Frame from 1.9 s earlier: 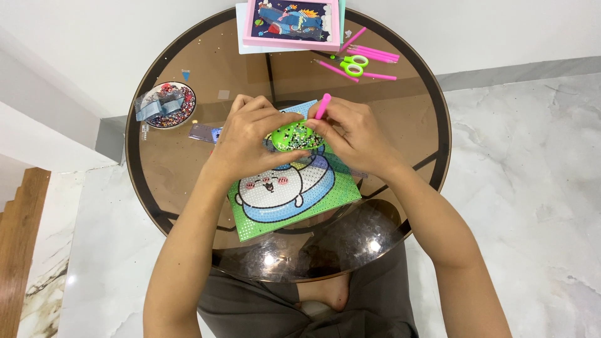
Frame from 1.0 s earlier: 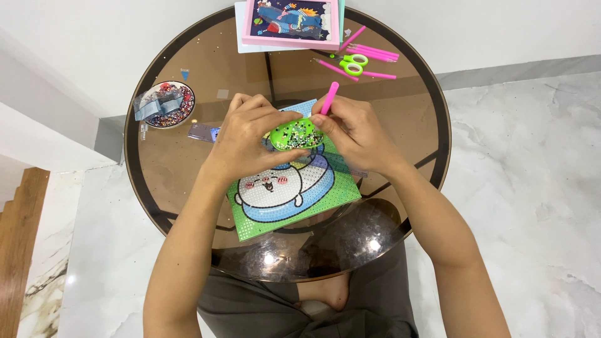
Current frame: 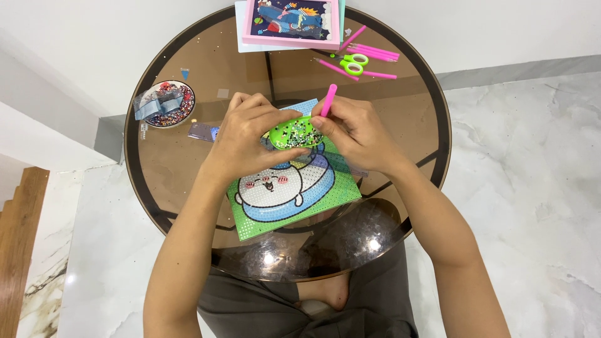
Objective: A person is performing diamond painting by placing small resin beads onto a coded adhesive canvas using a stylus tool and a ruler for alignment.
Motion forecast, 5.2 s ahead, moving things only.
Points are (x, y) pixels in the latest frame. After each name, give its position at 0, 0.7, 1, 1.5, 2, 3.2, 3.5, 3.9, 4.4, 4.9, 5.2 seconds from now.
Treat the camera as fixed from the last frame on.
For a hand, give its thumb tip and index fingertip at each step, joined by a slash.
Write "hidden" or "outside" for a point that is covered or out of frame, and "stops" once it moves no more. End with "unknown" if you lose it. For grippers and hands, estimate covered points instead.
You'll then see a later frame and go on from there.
pink stylus pen: (327, 103) (325, 107) (319, 110) (327, 102) (319, 106) (316, 110) (321, 105) (316, 111) (329, 99) stops
left hand: (303, 148)/(301, 116) (304, 149)/(301, 117) (305, 150)/(302, 119) (308, 149)/(307, 124) (308, 148)/(305, 133) (308, 151)/(305, 138) (307, 151)/(307, 137) (308, 152)/(307, 137) (307, 150)/(308, 133) (305, 151)/(304, 126) (302, 150)/(303, 122)

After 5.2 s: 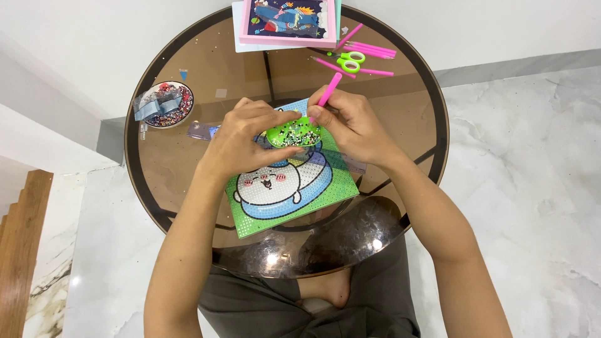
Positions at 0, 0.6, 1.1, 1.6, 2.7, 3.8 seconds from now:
green bead tray: (293, 132) (291, 132) (284, 121) (283, 122) (265, 109) (255, 103)
pink stylus pen: (327, 94) (324, 94) (331, 178) (324, 181) (312, 127) (321, 127)
transparent blue ruler: (276, 148) (276, 148) (276, 148) (276, 148) (276, 148) (293, 171)
left hand: (300, 147)/(299, 119) (295, 146)/(295, 116) (290, 136)/(285, 107) (290, 135)/(283, 108) (276, 121)/(266, 97) (265, 115)/(254, 91)
right hand: (311, 106)/(302, 113) (309, 107)/(300, 114) (322, 189)/(314, 199) (319, 191)/(315, 200) (314, 136)/(331, 136) (344, 193)/(378, 189)

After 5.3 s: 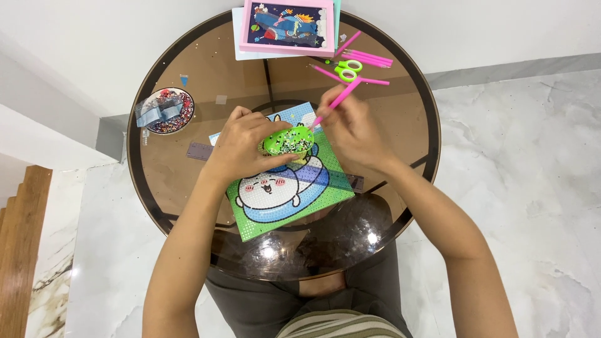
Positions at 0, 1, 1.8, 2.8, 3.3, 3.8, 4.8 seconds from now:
green bead tray: (288, 142) (292, 148) (283, 137) (282, 136) (275, 129) (259, 119) (277, 132)
pink stylus pen: (335, 102) (320, 129) (343, 182) (330, 186) (338, 164) (299, 136) (311, 146)
transparent blue ruler: (275, 167) (275, 167) (275, 167) (275, 167) (275, 167) (275, 167) (267, 183)
left hand: (295, 154)/(289, 127) (301, 161)/(296, 135) (291, 149)/(283, 123) (289, 148)/(282, 124) (283, 143)/(274, 118) (271, 131)/(258, 107) (284, 145)/(275, 120)
right hand: (317, 111)/(318, 113) (309, 134)/(302, 140) (331, 191)/(324, 199) (320, 196)/(318, 202) (327, 181)/(323, 188) (300, 147)/(322, 148) (325, 214)/(353, 217)

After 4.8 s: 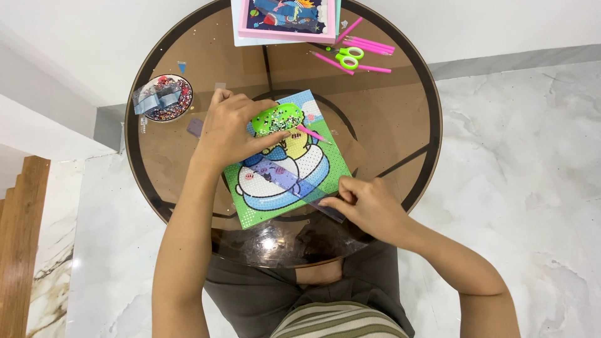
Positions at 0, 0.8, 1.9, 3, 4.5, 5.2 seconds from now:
green bead tray: (277, 119) (274, 118) (280, 123) (289, 136) (283, 126) (281, 127)
pink stylus pen: (313, 134) (313, 134) (298, 96) (311, 105) (325, 172) (321, 177)
transparent blue ruler: (267, 170) (272, 149) stops
left hand: (284, 132)/(275, 107) (283, 131)/(273, 105) (289, 137)/(280, 110) (300, 148)/(295, 121) (291, 140)/(281, 115) (292, 139)/(281, 115)
right hand: (325, 203)/(353, 205) (334, 153)/(344, 150) (317, 112)/(320, 113) (302, 119)/(294, 117) (320, 185)/(313, 187) (317, 190)/(313, 194)

